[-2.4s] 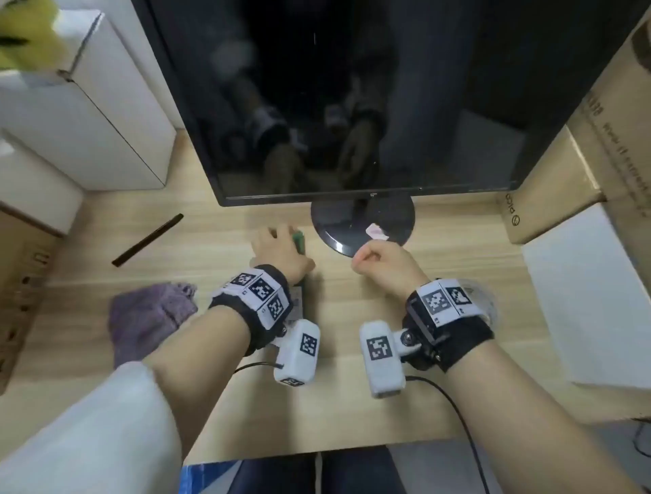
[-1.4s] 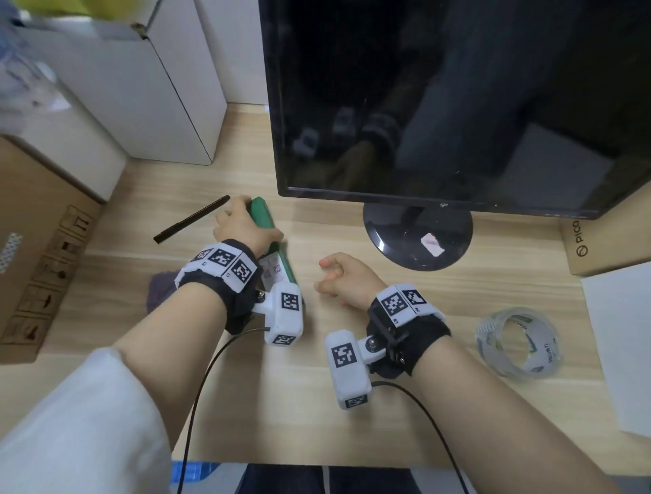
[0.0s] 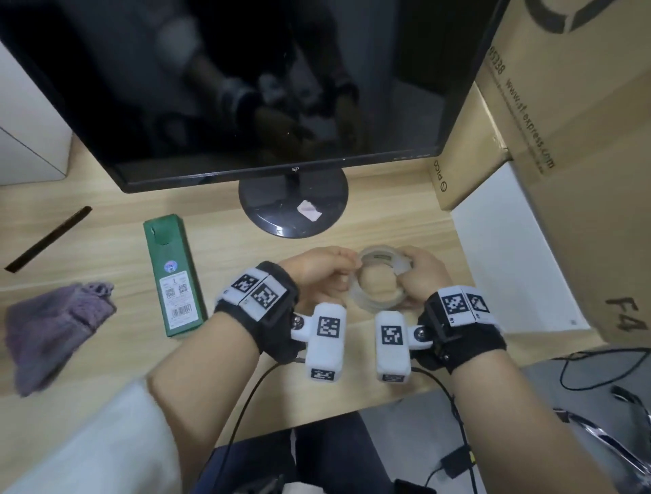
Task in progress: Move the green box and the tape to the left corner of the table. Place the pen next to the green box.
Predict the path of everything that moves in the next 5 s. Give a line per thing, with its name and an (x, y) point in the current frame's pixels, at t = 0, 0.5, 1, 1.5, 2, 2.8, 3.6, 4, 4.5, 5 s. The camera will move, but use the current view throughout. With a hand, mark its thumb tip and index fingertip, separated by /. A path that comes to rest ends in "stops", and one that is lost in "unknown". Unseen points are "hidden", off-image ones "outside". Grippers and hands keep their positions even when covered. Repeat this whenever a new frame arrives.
green box: (174, 275) (174, 275) (174, 275) (174, 275) (174, 275) (156, 273) outside outside outside outside
clear tape roll: (380, 278) (180, 248) outside outside outside outside stops
black pen: (49, 239) (49, 239) (49, 239) (87, 235) (92, 214) (164, 244) outside outside (12, 282) outside
left hand: (360, 268)/(363, 265) (140, 246)/(164, 244) outside outside outside (102, 255)/(95, 246) outside outside outside outside
right hand: (404, 278)/(387, 254) (200, 262)/(195, 236) (49, 235)/(52, 235) (84, 232)/(73, 229) (82, 222)/(80, 200) (139, 273)/(173, 232) outside/(7, 248) outside (2, 305)/(1, 273) outside

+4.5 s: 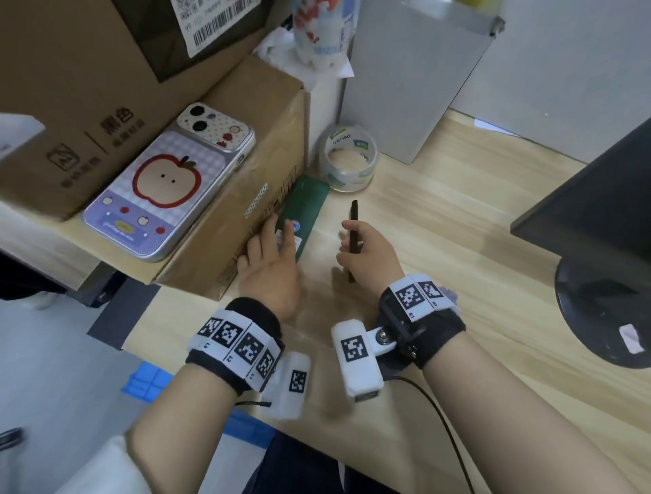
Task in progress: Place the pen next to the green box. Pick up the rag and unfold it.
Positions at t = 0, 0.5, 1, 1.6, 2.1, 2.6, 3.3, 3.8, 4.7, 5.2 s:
black pen: (353, 239) (319, 249) stops
purple rag: (449, 298) (449, 298) (425, 327) (587, 339) outside outside (637, 407) outside outside outside
left hand: (299, 265)/(289, 217) (305, 264)/(290, 218) (411, 314)/(406, 285) (561, 326)/(574, 312) (641, 329)/(614, 297) outside/(650, 395) (545, 346)/(554, 358) (561, 388)/(565, 281) outside outside
right hand: (339, 255)/(342, 223) (321, 264)/(316, 234) (451, 324)/(460, 300) (548, 373)/(568, 337) outside outside outside outside outside outside

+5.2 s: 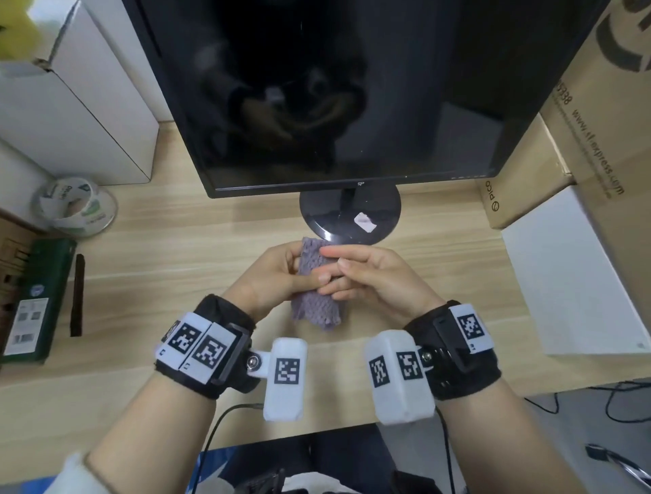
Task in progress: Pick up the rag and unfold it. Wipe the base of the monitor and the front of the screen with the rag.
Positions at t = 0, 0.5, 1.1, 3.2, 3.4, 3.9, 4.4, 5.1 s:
purple rag: (317, 285) (384, 263) (375, 217) hidden (374, 216) (376, 228) (411, 184) outside
left hand: (333, 277)/(338, 252) (355, 236)/(375, 243) (327, 241)/(296, 199) (334, 239)/(297, 193) (334, 240)/(297, 193) (326, 236)/(299, 194) (247, 208)/(252, 196) outside
right hand: (335, 263)/(320, 252) (362, 263)/(358, 247) (370, 230)/(371, 207) (381, 193)/(375, 199) (366, 230)/(361, 206) (384, 241)/(376, 224) (431, 162)/(407, 161) outside

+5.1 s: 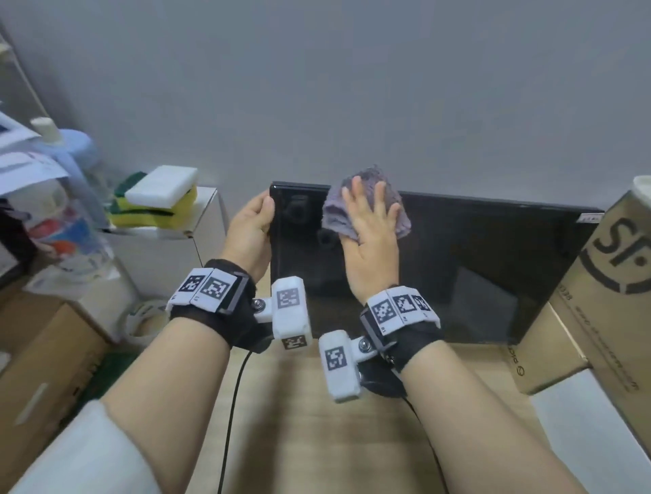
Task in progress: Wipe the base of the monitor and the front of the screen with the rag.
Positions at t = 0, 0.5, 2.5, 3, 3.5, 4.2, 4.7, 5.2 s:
purple rag: (364, 208) (395, 201) hidden hidden (313, 213) (504, 217) (436, 204) (454, 263)
left hand: (273, 198)/(291, 191) (274, 200)/(285, 198) (268, 221)/(284, 237) (279, 222)/(295, 237) (275, 218)/(295, 209) (336, 163)/(332, 190) (435, 177)/(407, 197) (432, 186)/(406, 204)
right hand: (344, 224)/(345, 184) (391, 216)/(383, 186) unknown

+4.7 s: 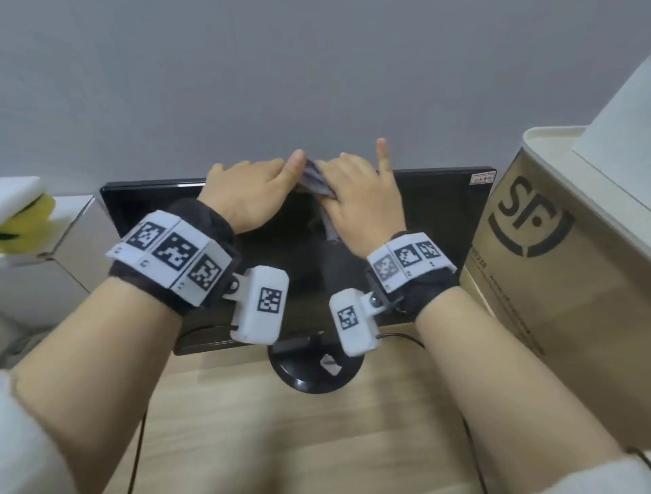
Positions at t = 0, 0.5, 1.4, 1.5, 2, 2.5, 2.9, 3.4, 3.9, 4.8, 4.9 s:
purple rag: (319, 185) (359, 246) (334, 314) (355, 314) (474, 170) (445, 281) (401, 323) (354, 348) (431, 319) (226, 363) (204, 364)
left hand: (300, 156)/(289, 181) (301, 166)/(283, 190) (303, 165)/(275, 199) (307, 173)/(282, 196) (310, 175)/(286, 191) (290, 162)/(270, 188) (290, 164)/(270, 187) (240, 207)/(208, 162) (128, 270)/(158, 262) (140, 273)/(172, 271) (143, 271)/(176, 266)
right hand: (324, 192)/(322, 172) (349, 262)/(334, 219) (333, 336)/(298, 326) (356, 321)/(321, 314) (481, 171)/(502, 130) (437, 304)/(436, 274) (392, 346)/(392, 317) (375, 337)/(372, 319) (430, 314)/(437, 308) (233, 354)/(224, 353) (216, 356)/(205, 357)

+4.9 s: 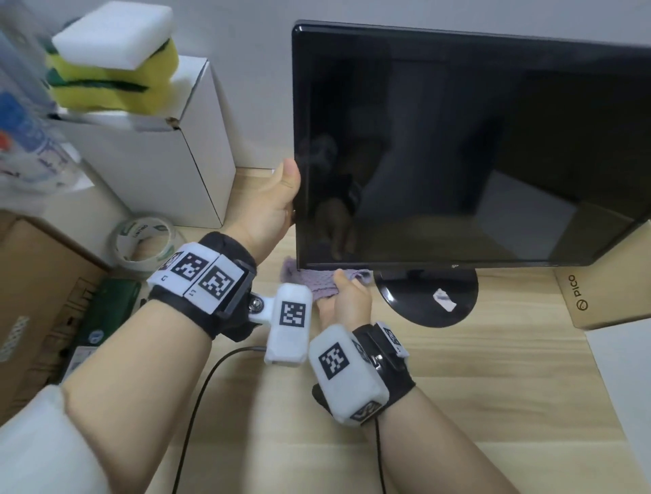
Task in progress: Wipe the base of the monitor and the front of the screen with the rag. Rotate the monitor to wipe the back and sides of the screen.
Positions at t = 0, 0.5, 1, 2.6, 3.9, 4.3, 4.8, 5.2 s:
purple rag: (323, 279) (384, 285) (392, 269) (325, 36) outside outside outside outside
black monitor: (473, 155) (473, 155) (473, 155) (473, 155) (537, 177) (533, 182) (507, 166) (515, 168)
left hand: (294, 158)/(316, 161) (297, 160)/(321, 162) (300, 161)/(322, 167) (311, 37)/(340, 45) outside outside outside outside
right hand: (335, 273)/(325, 272) (385, 274)/(378, 273) (381, 287)/(379, 259) (353, 45)/(324, 7) outside outside outside outside

